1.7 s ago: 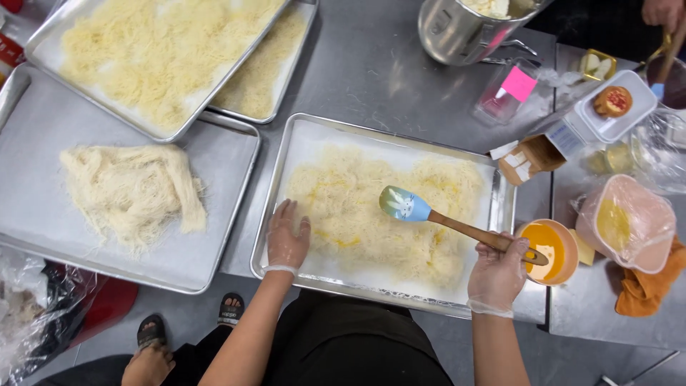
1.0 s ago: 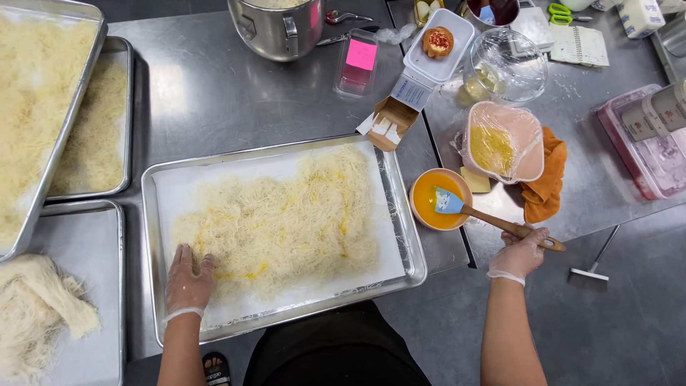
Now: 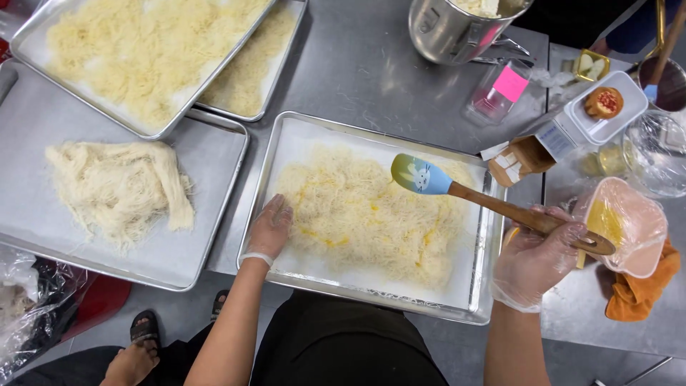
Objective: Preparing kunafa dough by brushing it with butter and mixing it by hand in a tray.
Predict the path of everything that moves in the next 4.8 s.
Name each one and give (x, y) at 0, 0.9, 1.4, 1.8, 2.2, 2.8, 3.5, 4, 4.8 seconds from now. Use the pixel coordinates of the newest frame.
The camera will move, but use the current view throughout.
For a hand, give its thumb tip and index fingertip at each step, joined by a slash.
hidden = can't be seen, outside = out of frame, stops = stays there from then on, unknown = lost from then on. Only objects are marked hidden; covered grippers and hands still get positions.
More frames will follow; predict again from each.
blue silicone spatula with wooden handle: (499, 207) (452, 223) (590, 302) (573, 296) (568, 277) (549, 228) (581, 302) (574, 296) (547, 219)
left hand: (288, 210)/(279, 196) (297, 207)/(287, 194) (295, 209)/(283, 195) (298, 210)/(280, 194) (296, 213)/(281, 195) (300, 214)/(284, 196) (297, 211)/(281, 194) (292, 217)/(268, 207) (294, 220)/(271, 209)
right hand: (584, 233)/(548, 216) (524, 230)/(498, 222) (660, 345)/(629, 325) (638, 328)/(611, 315) (650, 318)/(617, 301) (607, 259)/(584, 241) (667, 347)/(634, 326) (636, 327)/(610, 312) (608, 243)/(582, 226)

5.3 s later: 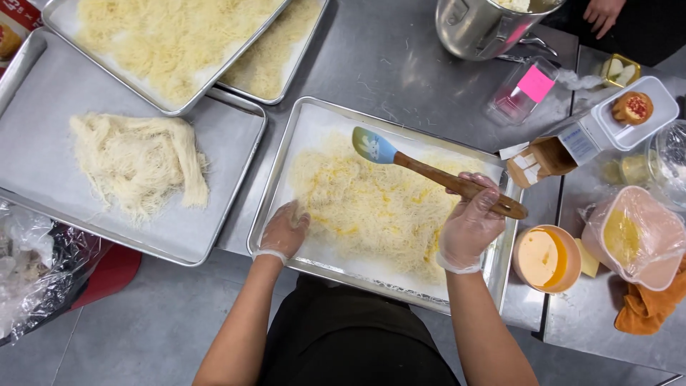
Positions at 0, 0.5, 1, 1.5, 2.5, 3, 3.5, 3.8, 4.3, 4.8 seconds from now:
blue silicone spatula with wooden handle: (437, 176) (450, 226) (671, 329) (631, 318) (374, 183) (523, 268) (664, 344) (658, 318) (672, 312) (573, 289)
buttered pile of shredded kunafa dough: (381, 210) (381, 210) (381, 210) (381, 210) (381, 210) (381, 210) (392, 214) (402, 216) (415, 213) (394, 214)
left hand: (306, 216)/(292, 201) (296, 211)/(290, 197) (294, 202)/(294, 190) (292, 203)/(286, 189) (280, 208)/(279, 196) (310, 180)/(289, 167) (318, 171)/(297, 162) (327, 182)/(309, 170) (358, 219)/(351, 203) (337, 177)/(313, 149)
right hand: (492, 195)/(475, 179) (498, 235)/(475, 226) (684, 377)/(649, 350) (659, 364)/(628, 339) (459, 213)/(450, 194) (539, 284)/(516, 267) (644, 370)/(618, 344) (617, 326)/(592, 306) (629, 309)/(596, 288) (584, 315)/(561, 294)

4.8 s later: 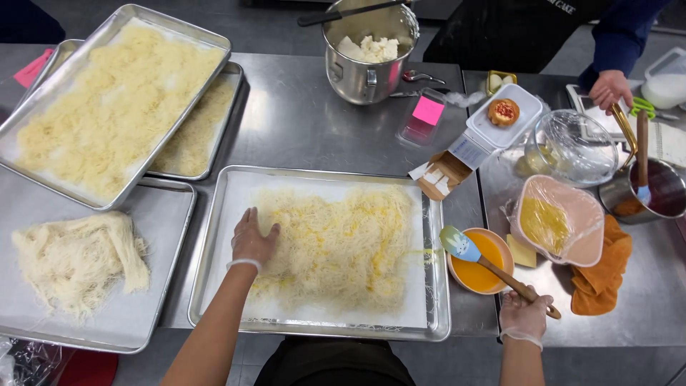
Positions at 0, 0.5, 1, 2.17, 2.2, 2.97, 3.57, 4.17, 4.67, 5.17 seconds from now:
blue silicone spatula with wooden handle: (499, 272) (493, 253) stops
buttered pile of shredded kunafa dough: (332, 247) (330, 242) (331, 248) (329, 226) (329, 228) (321, 231) (330, 245) (335, 237) (322, 237) (314, 228)
left hand: (277, 226)/(251, 207) (293, 213)/(271, 197) (290, 237)/(286, 224) (312, 253)/(311, 238) (309, 253)/(308, 238) (295, 228)/(296, 220) (299, 210)/(302, 210) (309, 232)/(298, 208) (318, 268)/(287, 222) (299, 233)/(294, 218)
right hand: (552, 298)/(527, 283) (531, 307)/(513, 307) (379, 199)/(406, 192) (333, 257)/(333, 237) (332, 254)/(331, 234) (338, 236)/(342, 218) (347, 236)/(354, 228) (383, 255)/(387, 239) (337, 223)/(350, 201) (290, 256)/(297, 216)

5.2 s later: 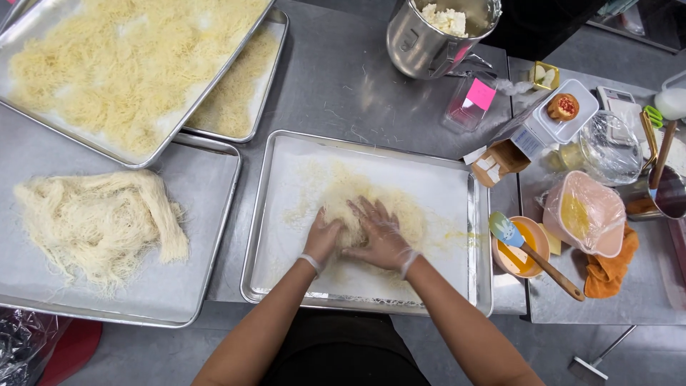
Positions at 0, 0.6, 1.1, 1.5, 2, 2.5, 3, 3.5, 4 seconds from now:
buttered pile of shredded kunafa dough: (362, 220) (352, 227) (375, 226) (375, 228) (376, 229) (376, 230) (365, 225) stops
left hand: (345, 223)/(334, 204) (309, 202)/(306, 203) (365, 250)/(346, 208) (365, 250)/(343, 212) (365, 248)/(342, 211) (367, 219)/(325, 195) (340, 201)/(330, 201) (330, 204)/(320, 207) (369, 252)/(346, 208)
right hand: (341, 248)/(344, 205) (363, 223)/(366, 199) (419, 229)/(419, 214) (442, 243)/(439, 229) (447, 245)/(455, 235) (410, 224)/(427, 210) (372, 239)/(390, 200) (378, 244)/(367, 214) (378, 247)/(383, 206)

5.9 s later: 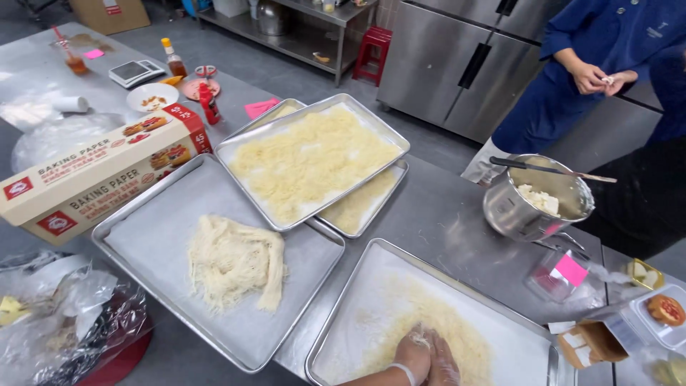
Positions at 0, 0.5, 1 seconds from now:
buttered pile of shredded kunafa dough: (434, 338) (427, 331) (420, 324)

